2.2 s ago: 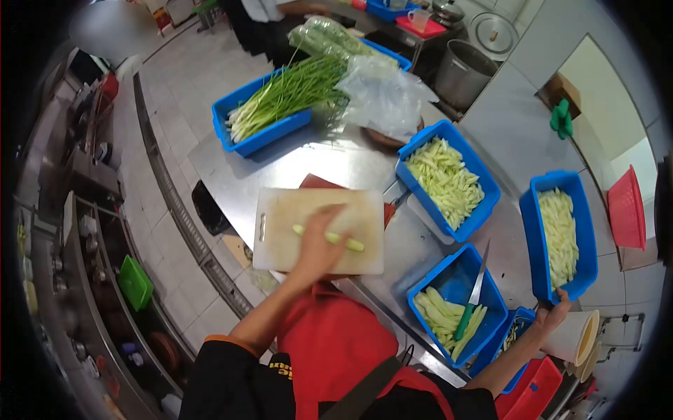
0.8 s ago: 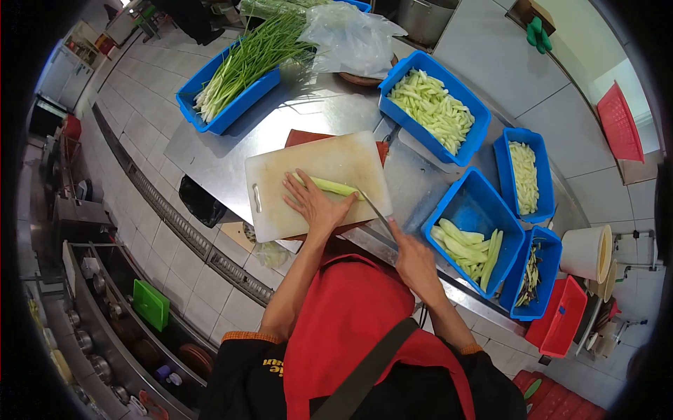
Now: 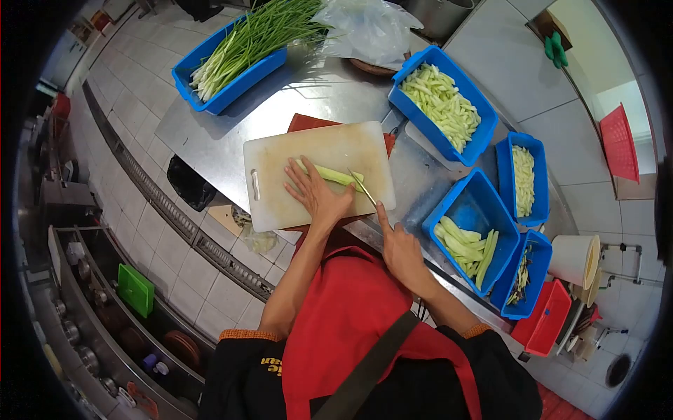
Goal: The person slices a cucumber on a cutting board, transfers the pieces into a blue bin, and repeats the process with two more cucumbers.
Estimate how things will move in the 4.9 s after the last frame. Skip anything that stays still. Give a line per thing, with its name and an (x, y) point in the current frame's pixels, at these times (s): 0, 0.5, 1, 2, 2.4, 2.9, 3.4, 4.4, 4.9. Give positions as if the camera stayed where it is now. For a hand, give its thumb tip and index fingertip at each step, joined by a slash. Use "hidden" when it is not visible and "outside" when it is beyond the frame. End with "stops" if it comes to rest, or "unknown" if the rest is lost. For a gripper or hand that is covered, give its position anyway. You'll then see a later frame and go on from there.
green-handled kitchen knife: (369, 196) (361, 190) (354, 181) (350, 191) (354, 200) (347, 194) (340, 182) (336, 184) (349, 209)
left hand: (352, 185)/(299, 157) (346, 185)/(307, 157) (344, 187)/(319, 161) (331, 184)/(323, 166) stops
right hand: (389, 239)/(381, 202) (377, 231)/(373, 196) (374, 229)/(370, 189) (368, 237)/(366, 195) (365, 251)/(366, 209) (355, 243)/(357, 203) (345, 230)/(353, 193) (344, 232)/(349, 191) (366, 247)/(367, 214)

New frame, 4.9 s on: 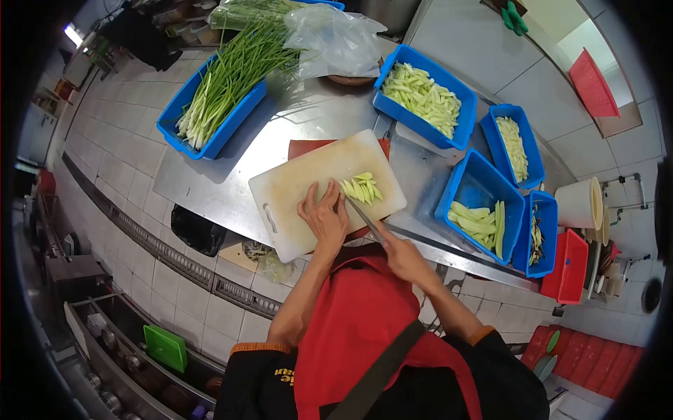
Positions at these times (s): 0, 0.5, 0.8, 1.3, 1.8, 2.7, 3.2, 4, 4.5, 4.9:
green-handled kitchen knife: (365, 218) (454, 210) (479, 202) (481, 183) (450, 180) (494, 174) (372, 180) (368, 225) (350, 215) (341, 208)
short peeled cucumber strip: hidden hidden hidden hidden hidden (480, 193) (358, 205) (331, 203) stops
left hand: (341, 198)/(335, 183) (369, 198)/(369, 187) (362, 191)/(363, 183) (268, 200)/(260, 192) (203, 236)/(188, 235) (396, 181)/(363, 148) (350, 201)/(341, 189) (340, 210)/(315, 191) (334, 207)/(314, 192) (329, 207)/(318, 196)
right hand: (391, 249)/(383, 218) (462, 240)/(462, 212) (485, 230)/(486, 203) (475, 200)/(475, 196) (458, 202)/(457, 191) (489, 200)/(487, 193) (378, 217)/(377, 198) (395, 260)/(382, 229) (373, 257)/(362, 219) (363, 250)/(356, 214)

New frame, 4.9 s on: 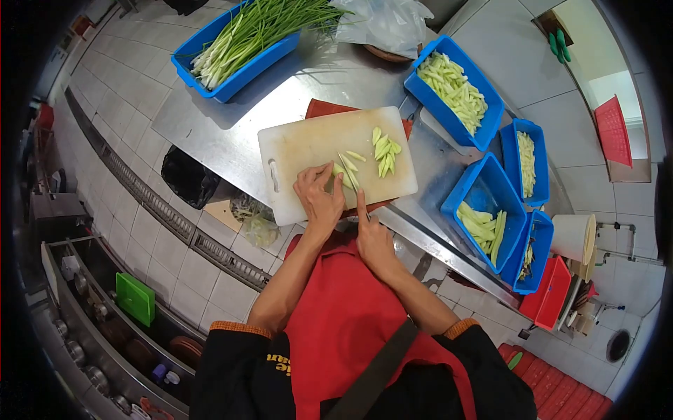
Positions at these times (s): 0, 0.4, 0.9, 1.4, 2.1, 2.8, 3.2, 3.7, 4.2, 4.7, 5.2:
green-handled kitchen knife: (351, 180) (350, 182) (350, 184) (369, 176) (472, 190) (509, 210) (383, 182) (368, 207) (361, 208) (347, 187) (347, 194)
long peeled cucumber strip: hidden hidden hidden hidden hidden (466, 199) (310, 169) stops
left hand: (341, 176)/(331, 162) (339, 176)/(335, 168) (338, 177)/(337, 169) (348, 182)/(340, 164) (392, 157)/(385, 128) (411, 193)/(417, 182) (306, 166)/(286, 146) (339, 188)/(282, 147) (339, 189)/(281, 150) (330, 185)/(284, 141) (325, 180)/(281, 141)
right hand: (366, 228)/(367, 189) (362, 230)/(363, 190) (370, 238)/(368, 194) (382, 207)/(382, 180) (470, 219)/(470, 208) (476, 215)/(479, 205) (389, 215)/(388, 191) (392, 248)/(386, 216) (384, 256)/(379, 219) (370, 237)/(367, 192) (369, 253)/(368, 205)

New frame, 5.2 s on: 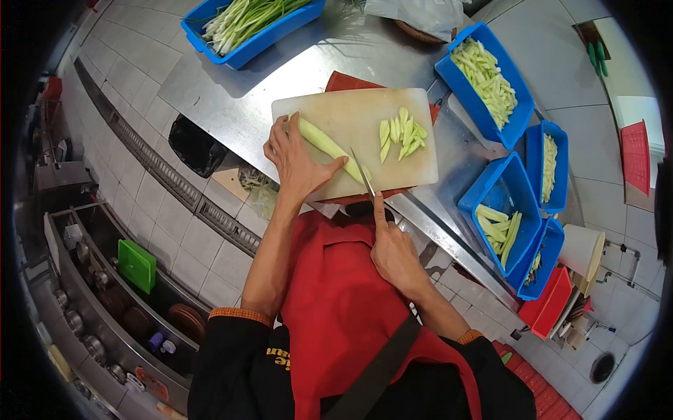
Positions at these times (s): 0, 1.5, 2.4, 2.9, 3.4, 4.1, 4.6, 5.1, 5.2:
green-handled kitchen knife: (365, 178) (355, 163) (349, 158) (345, 155) (343, 167) (340, 163) (339, 162) (339, 170) (333, 157)
long peeled cucumber strip: (328, 147) (327, 150) (331, 155) (336, 162) (334, 162) (331, 159) stops
left hand: (341, 160)/(297, 114) (341, 160)/(304, 128) (335, 161)/(316, 139) (331, 160)/(321, 146) (328, 159)/(321, 148) stops
right hand: (381, 243)/(386, 193) (368, 220)/(370, 172) (367, 214)/(365, 170) (363, 211)/(361, 162) (360, 221)/(359, 171) (356, 223)/(357, 173) (357, 214)/(356, 164) (358, 219)/(355, 175) (353, 209)/(350, 167)

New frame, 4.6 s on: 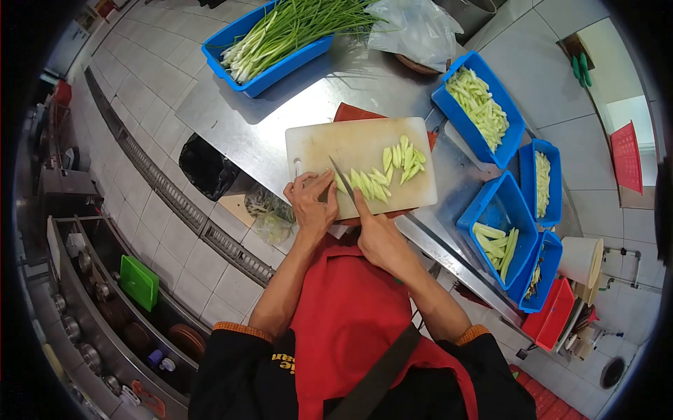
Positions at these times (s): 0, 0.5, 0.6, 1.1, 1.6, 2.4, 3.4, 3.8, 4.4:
green-handled kitchen knife: (347, 185) (347, 193) (341, 181) (432, 231) (498, 213) (535, 187) (384, 213) (382, 215) (369, 205)
long whitish peeled cucumber strip: hidden hidden hidden hidden hidden (485, 198) (337, 185) stops
left hand: (334, 184)/(331, 174) (335, 184)/(333, 175) (335, 185)/(333, 175) (370, 191)/(355, 159) (416, 179)/(408, 128) (416, 204)/(396, 172) (358, 200)/(316, 161) unknown
right hand: (364, 232)/(363, 187) (364, 239)/(361, 198) (360, 230)/(357, 191) (449, 259)/(450, 239) (497, 241)/(501, 229) (510, 213)/(513, 204) (409, 251)/(403, 221) (407, 256)/(401, 225) (389, 253)/(386, 210)

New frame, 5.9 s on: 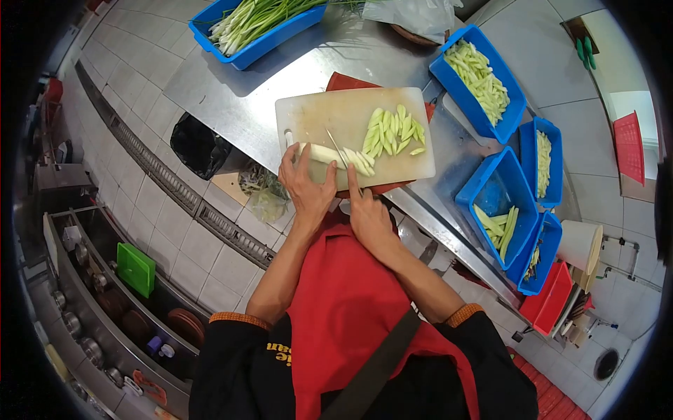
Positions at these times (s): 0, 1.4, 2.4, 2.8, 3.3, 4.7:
green-handled kitchen knife: (341, 155) (334, 159) (335, 167) (338, 170) (408, 198) (478, 196)
left hand: (333, 165)/(309, 146) (321, 167)/(320, 155) (322, 166)/(321, 154) (323, 165)/(323, 154) (350, 157)/(336, 130) (328, 169)/(328, 152)
right hand: (357, 205)/(356, 165) (351, 209)/(350, 169) (360, 218)/(356, 173) (364, 222)/(355, 181) (420, 227)/(417, 199) (478, 201)/(480, 182)

